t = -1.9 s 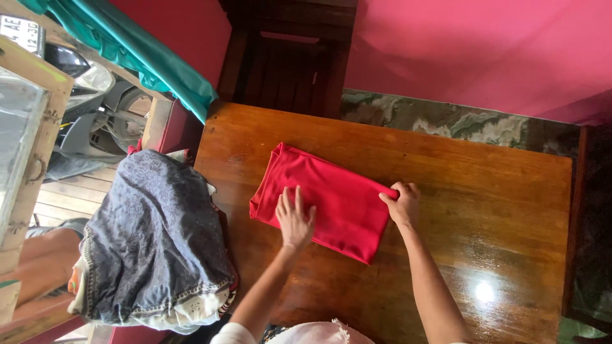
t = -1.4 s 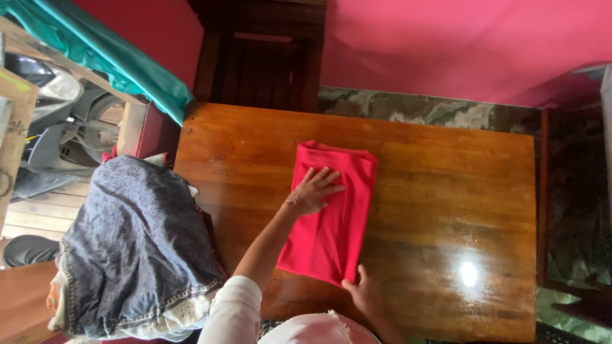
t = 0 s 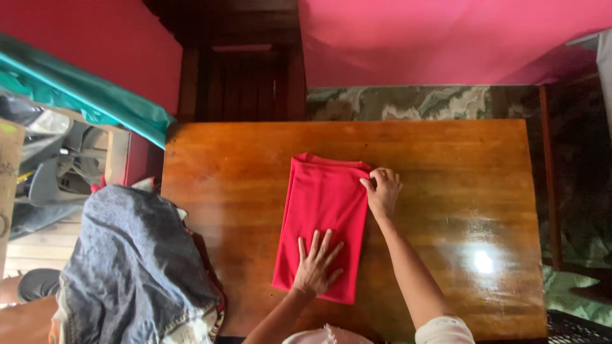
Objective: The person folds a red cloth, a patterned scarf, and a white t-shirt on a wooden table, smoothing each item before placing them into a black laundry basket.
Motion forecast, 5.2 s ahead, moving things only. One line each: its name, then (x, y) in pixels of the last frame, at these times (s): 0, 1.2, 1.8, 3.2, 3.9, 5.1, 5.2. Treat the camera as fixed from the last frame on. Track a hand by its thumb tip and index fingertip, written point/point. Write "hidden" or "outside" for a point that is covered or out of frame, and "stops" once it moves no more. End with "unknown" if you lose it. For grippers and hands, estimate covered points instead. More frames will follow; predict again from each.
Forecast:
red cloth: (323, 227) (322, 224) (322, 224) (322, 224) (322, 224) (320, 231) (320, 243)
left hand: (343, 271)/(343, 242) (312, 260)/(299, 234) (312, 261)/(299, 236) (292, 300)/(286, 275) (312, 197)/(302, 175) (280, 314)/(285, 300) (282, 323)/(284, 316)
right hand: (361, 178)/(370, 179) (279, 198)/(286, 169) (304, 230)/(314, 203) (337, 276)/(350, 252) (330, 195)/(341, 170) (353, 299)/(351, 297) (354, 314)/(352, 311)

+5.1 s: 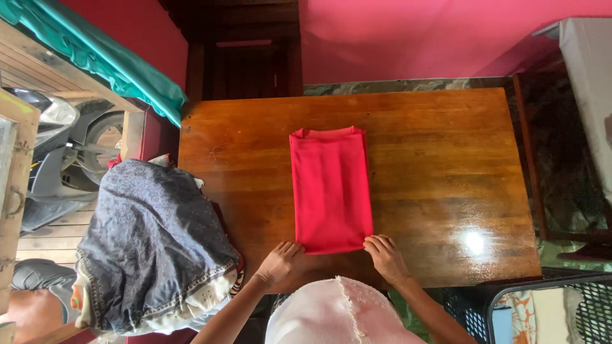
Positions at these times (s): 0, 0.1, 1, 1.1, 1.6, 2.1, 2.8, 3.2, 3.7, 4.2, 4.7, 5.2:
red cloth: (331, 191) (331, 202) (334, 189) (333, 187) (335, 171) (331, 169) (331, 169) (329, 178) (340, 212) (383, 238) (546, 300) (566, 338)
left hand: (300, 264)/(303, 251) (302, 272)/(304, 266) (302, 166)/(302, 164) (301, 164)/(299, 163) (300, 148)/(297, 149) (330, 161)/(328, 145) (319, 170)/(311, 155) (309, 183)/(292, 176) (318, 211)/(303, 208) (357, 228)/(350, 224) (525, 272)/(516, 255) (541, 310)/(549, 301)
right hand: (367, 247)/(365, 245) (369, 260)/(366, 257) (362, 164)/(362, 161) (361, 160)/(361, 158) (357, 142)/(361, 138) (332, 164)/(336, 141) (347, 172)/(351, 154) (352, 180)/(368, 175) (362, 221)/(380, 213) (405, 258)/(411, 248) (546, 330)/(559, 325) outside

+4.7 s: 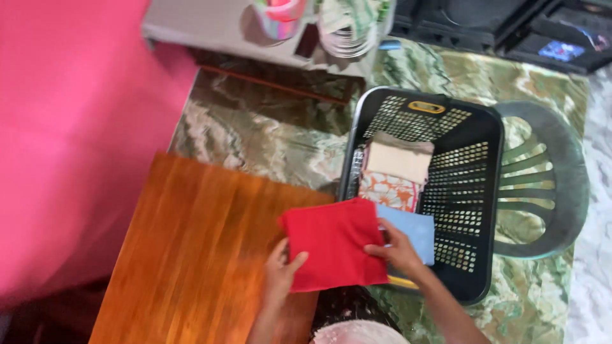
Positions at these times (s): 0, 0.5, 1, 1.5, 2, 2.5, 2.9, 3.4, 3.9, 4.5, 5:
red cloth: (335, 245) (406, 176) (394, 184) (394, 181) (395, 179) (389, 180) stops
blue-grey patterned scarf: outside outside outside outside outside outside outside outside outside outside (222, 343)
left hand: (304, 254)/(295, 239) (382, 178)/(377, 165) (373, 198)/(366, 187) (368, 203)/(363, 198) (358, 207)/(356, 208) (370, 220)/(371, 221) (275, 305)/(276, 299) outside outside outside outside
right hand: (365, 249)/(371, 222) (422, 184)/(432, 172) (403, 203)/(412, 197) (406, 208)/(414, 202) (419, 205)/(427, 201) (394, 220)/(396, 221) (305, 239)/(302, 238) outside outside outside (272, 278)/(267, 281)

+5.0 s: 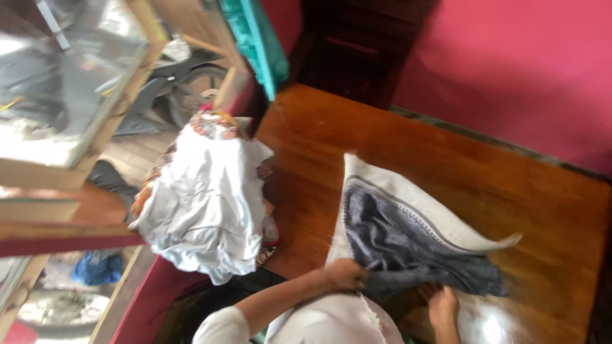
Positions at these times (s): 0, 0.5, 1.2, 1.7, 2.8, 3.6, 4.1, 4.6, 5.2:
blue-grey patterned scarf: (406, 239) (413, 237) (510, 171) (414, 196) (406, 195) (420, 193) (434, 194) stops
left hand: (362, 288)/(364, 282) (334, 245)/(335, 244) (327, 171)/(365, 157) (306, 216)/(300, 202) (340, 230)/(345, 210) (334, 257)/(335, 252) (360, 240)/(369, 225) (363, 237)/(366, 215) (323, 230)/(314, 207)
right hand: (441, 281)/(435, 274) (445, 280)/(450, 285) outside (416, 283)/(418, 283) (486, 295)/(496, 300) (443, 288)/(444, 291) (397, 256)/(413, 240) (429, 254)/(448, 239) (453, 265)/(476, 254)

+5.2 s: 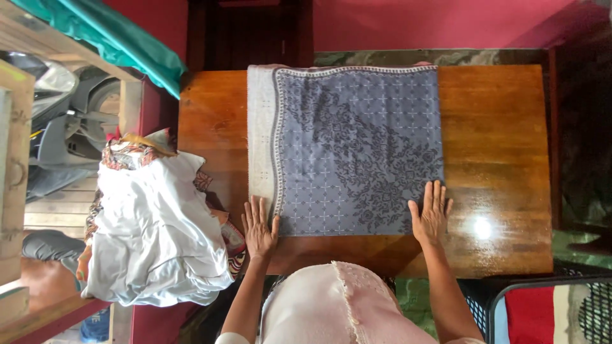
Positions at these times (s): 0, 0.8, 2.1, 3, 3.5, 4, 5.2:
left hand: (279, 217)/(263, 199) (326, 182)/(322, 160) (330, 163)/(326, 141) (327, 144)/(322, 123) (295, 140)/(280, 120) (298, 129)/(282, 112) (320, 115)/(313, 90)
right hand: (409, 202)/(428, 183) (359, 180)/(364, 157) (339, 169)/(342, 145) (334, 151)/(335, 129) (402, 132)/(417, 112) (388, 128)/(405, 109) (362, 110)/(366, 91)

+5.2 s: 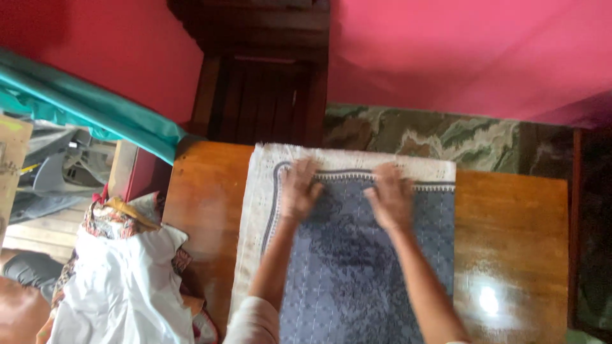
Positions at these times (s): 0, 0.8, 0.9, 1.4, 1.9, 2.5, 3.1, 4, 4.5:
blue-grey patterned scarf: (344, 250) (344, 250) (344, 250) (344, 250) (344, 250) (343, 252) (341, 252) (346, 229) (345, 219)
left hand: (322, 187)/(317, 163) (286, 228)/(274, 206) (305, 240)/(295, 217) (286, 278)/(277, 253) (276, 318)/(277, 291) (235, 337)/(246, 328) (233, 340)/(243, 329) (241, 263)/(240, 262) (250, 230)/(249, 228)
right hand: (366, 192)/(372, 172) (409, 240)/(431, 221) (392, 242)/(404, 237) (405, 282)/(427, 268) (388, 329)/(406, 307) outside outside (457, 306)/(457, 301) (448, 266)/(453, 266)

